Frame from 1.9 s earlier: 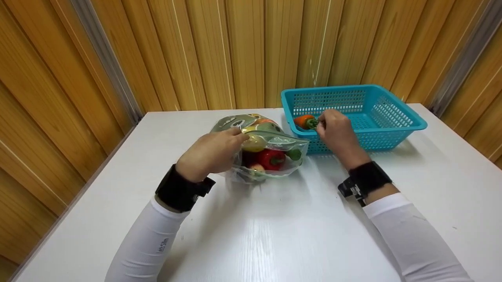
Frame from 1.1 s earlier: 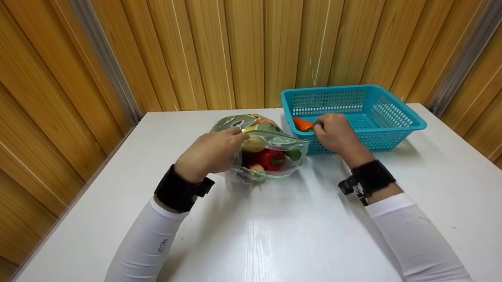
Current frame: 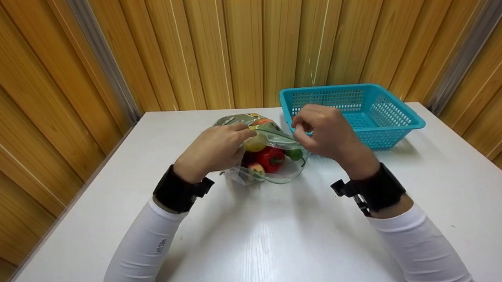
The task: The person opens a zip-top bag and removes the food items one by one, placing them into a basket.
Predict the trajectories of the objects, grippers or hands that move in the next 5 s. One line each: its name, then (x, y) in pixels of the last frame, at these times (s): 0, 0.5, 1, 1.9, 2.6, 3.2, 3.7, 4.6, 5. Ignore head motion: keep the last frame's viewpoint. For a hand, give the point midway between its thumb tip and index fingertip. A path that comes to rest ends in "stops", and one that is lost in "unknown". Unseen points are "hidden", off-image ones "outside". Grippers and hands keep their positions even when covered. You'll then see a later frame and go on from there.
green chili pepper: (293, 154) hidden hidden (290, 151) hidden hidden (285, 145) stops
left hand: (251, 144) (250, 145) (254, 147) (263, 152) (264, 153) (258, 150) (257, 150) (251, 154) (252, 151)
right hand: (301, 130) (293, 158) (296, 163) (298, 156) (297, 159) (290, 150) (292, 146) (292, 140) (295, 135)

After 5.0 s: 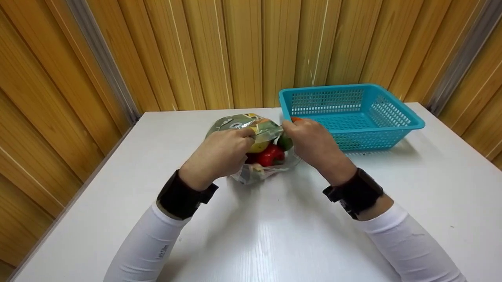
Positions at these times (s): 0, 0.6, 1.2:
right hand: (294, 136) (304, 134) (302, 122)

